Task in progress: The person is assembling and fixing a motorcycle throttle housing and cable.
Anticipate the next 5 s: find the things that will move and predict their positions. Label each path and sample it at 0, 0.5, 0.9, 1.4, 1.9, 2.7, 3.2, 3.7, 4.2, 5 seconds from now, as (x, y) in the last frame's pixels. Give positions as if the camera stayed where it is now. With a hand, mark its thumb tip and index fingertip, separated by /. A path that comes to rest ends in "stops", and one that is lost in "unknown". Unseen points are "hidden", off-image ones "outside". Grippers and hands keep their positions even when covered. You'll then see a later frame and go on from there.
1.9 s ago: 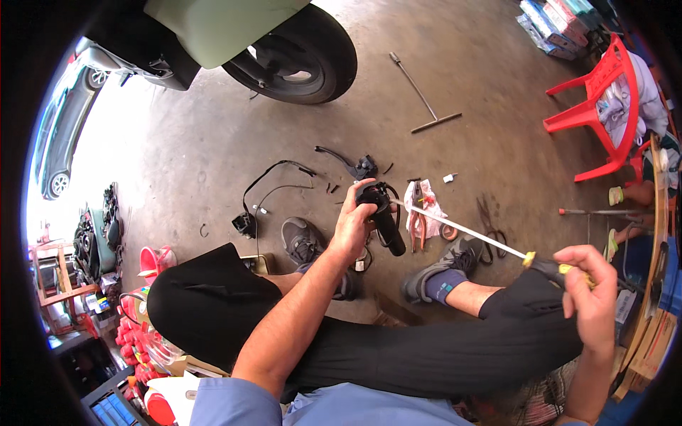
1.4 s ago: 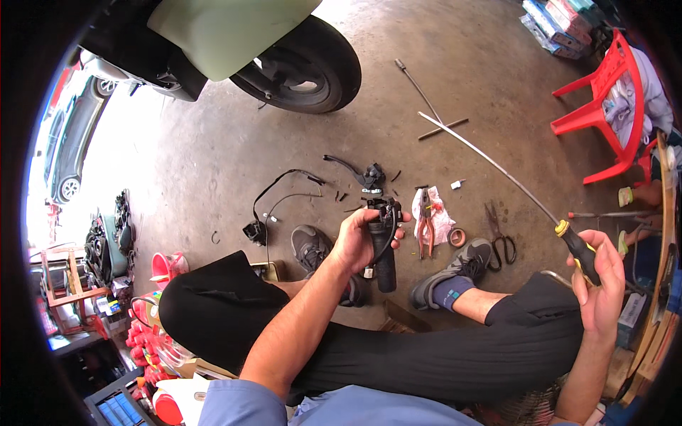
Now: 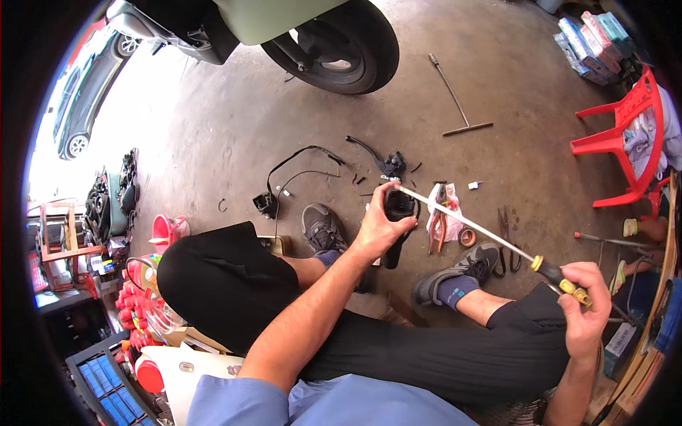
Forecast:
long screwdriver with black and yellow handle: (534, 261) (513, 267) (507, 267) (498, 269) (495, 269) (493, 268) (490, 268) (479, 262) stops
left hand: (415, 220)/(400, 187) (411, 218)/(389, 190) (413, 219)/(391, 191) (411, 219)/(392, 190) (407, 221)/(393, 191) (406, 217)/(395, 189) (394, 195)/(395, 190) (385, 194)/(386, 189) (384, 193)/(384, 189) (381, 194)/(380, 191)
right hand: (563, 295)/(569, 275) (541, 303)/(546, 279) (535, 303)/(540, 279) (526, 306)/(529, 281) (526, 304)/(527, 276) (518, 306)/(519, 276) (520, 303)/(515, 278) (500, 302)/(504, 272) (496, 301)/(507, 267) (507, 290)/(505, 265)

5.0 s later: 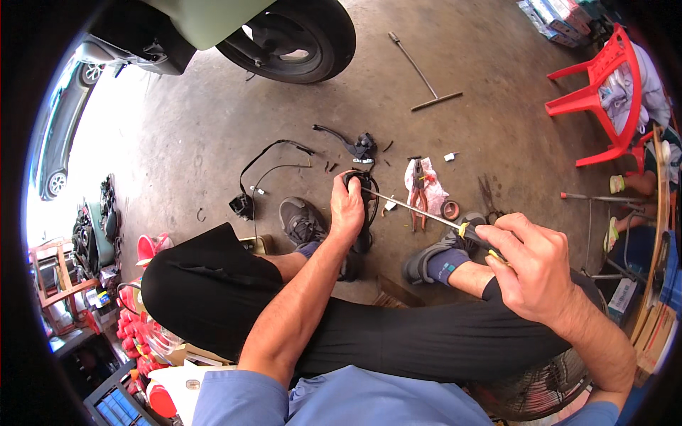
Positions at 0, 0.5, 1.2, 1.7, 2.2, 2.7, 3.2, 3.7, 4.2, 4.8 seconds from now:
long screwdriver with black and yellow handle: (461, 228) (460, 225) (514, 156) (391, 166) (386, 160) (373, 173) (374, 169) (398, 150) (394, 167) (395, 168)
black throttle grip with housing and cable: (365, 206) (364, 205) (354, 203) (371, 217) (368, 216) (364, 219) (363, 218) (368, 211) (375, 214) (372, 215)
small silver metal bracket: (363, 161) (363, 161) (363, 161) (363, 161) (363, 161) (367, 161) (371, 161) (375, 161) (373, 184) (369, 185)
left hand: (354, 177)/(353, 174) (352, 178)/(352, 176) (340, 175)/(346, 177) (364, 192)/(370, 195) (359, 190)/(365, 191) (356, 195)/(360, 195) (357, 193)/(361, 195) (367, 189)/(371, 183) (375, 189)/(381, 183) (370, 184)/(378, 185)
right hand: (497, 259)/(491, 232) (499, 255)/(490, 228) (531, 198)/(521, 174) (384, 169)/(390, 166) (375, 166)/(383, 166) (375, 177)/(368, 162) (378, 173)/(376, 165) (386, 158)/(388, 158) (385, 184)/(387, 182) (381, 184)/(381, 180)

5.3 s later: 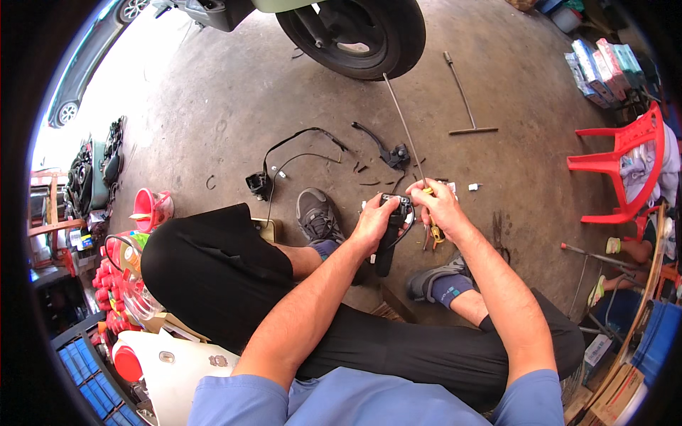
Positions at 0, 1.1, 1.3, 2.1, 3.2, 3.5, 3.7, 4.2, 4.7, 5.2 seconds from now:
long screwdriver with black and yellow handle: (427, 190) (383, 190) (416, 179) (439, 202) (424, 208) (423, 209) (426, 205) (419, 200) (364, 210) (360, 220)
black throttle grip with housing and cable: (393, 226) (410, 262) (409, 247) (408, 230) (407, 231) (407, 232) (407, 232) (422, 252) (427, 274) hidden
small silver metal bracket: (394, 199) (417, 249) (418, 231) (410, 204) (409, 204) (408, 205) (408, 206) (428, 239) hidden hidden
left hand: (398, 199)/(402, 202) (418, 250)/(408, 252) (417, 233)/(414, 236) (410, 202)/(409, 206) (410, 205)/(406, 204) (409, 206)/(404, 205) (410, 207)/(406, 206) (426, 240)/(418, 239) (434, 266)/(428, 260) (438, 268)/(439, 260)
right hand: (416, 194)/(411, 195) (385, 196)/(389, 190) (413, 190)/(416, 190) (427, 207)/(431, 205) (424, 210)/(430, 206) (423, 212)/(430, 208) (424, 208)/(432, 206) (418, 204)/(416, 203) (362, 213)/(363, 208) (366, 221)/(365, 218)

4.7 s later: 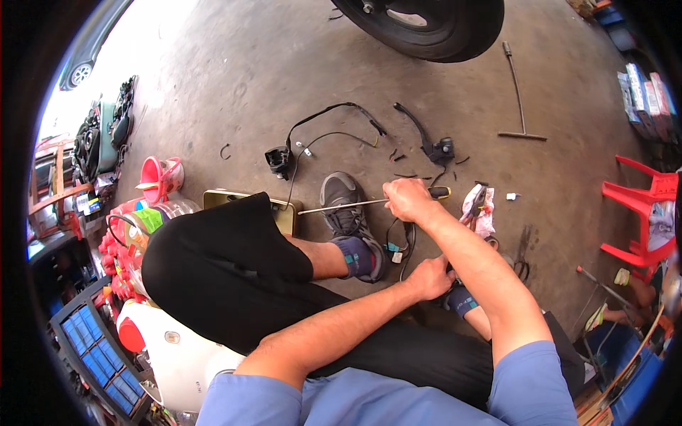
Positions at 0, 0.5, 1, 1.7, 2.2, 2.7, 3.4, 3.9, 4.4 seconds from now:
long screwdriver with black and yellow handle: (391, 199) (385, 209) (396, 200) (510, 240) (496, 236) (485, 231) (479, 232) (476, 230) (535, 272)
black throttle grip with housing and cable: (447, 279) hidden hidden (457, 251) (464, 257) (464, 252) (462, 245) (460, 246) (444, 230)
left hand: (455, 273)/(450, 263) (459, 277)/(461, 267) (456, 272)/(455, 262) (469, 235)/(461, 230) (473, 241)/(463, 229) (471, 239)/(462, 227) (473, 237)/(461, 227) (473, 236)/(458, 231) (450, 210)/(443, 202)
right hand: (388, 203)/(391, 197) (391, 212)/(391, 208) (397, 200)/(399, 193) (485, 245)/(485, 242) (478, 242)/(480, 239) (474, 242)/(480, 240) (474, 240)/(481, 239) (472, 239)/(481, 239) (522, 280)/(527, 251)

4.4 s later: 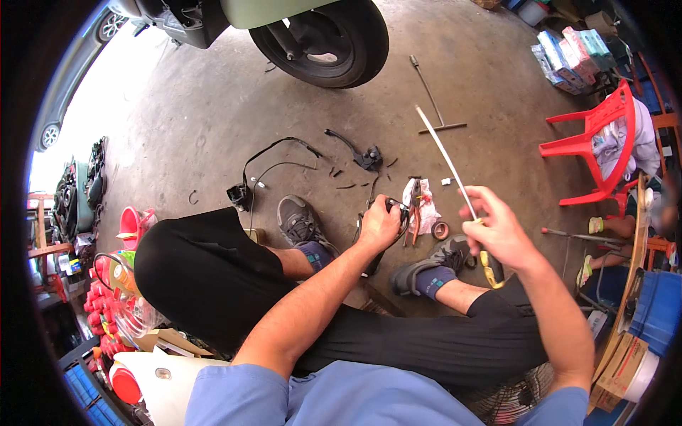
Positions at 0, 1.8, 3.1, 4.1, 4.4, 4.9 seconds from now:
long screwdriver with black and yellow handle: (475, 219) (502, 252) (495, 246) (491, 234) (488, 237) (486, 245)
right hand: (466, 230)/(462, 206) (534, 286)/(535, 262) (534, 279)/(541, 254) (537, 261)/(539, 236) (532, 267)/(536, 242) (523, 284)/(522, 256)

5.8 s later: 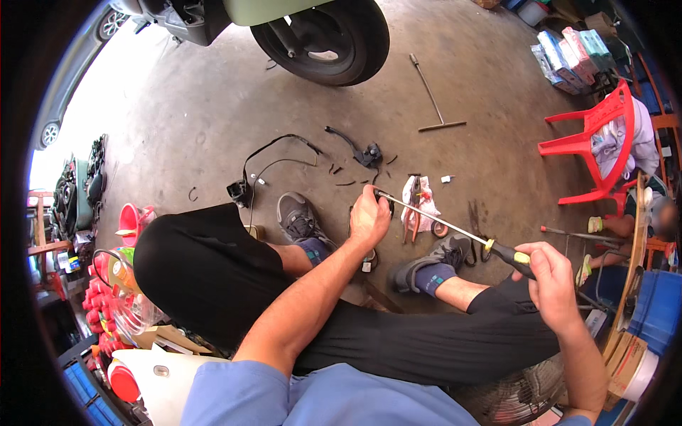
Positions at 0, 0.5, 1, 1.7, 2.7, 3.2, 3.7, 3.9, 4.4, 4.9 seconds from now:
right hand: (525, 269)/(521, 250) (514, 278)/(514, 249) (517, 274)/(512, 253) (514, 264)/(506, 254) (521, 284)/(521, 258) (522, 284)/(525, 257) (538, 268)/(537, 245) (539, 263)/(536, 242) (527, 267)/(527, 241) (528, 271)/(525, 253)

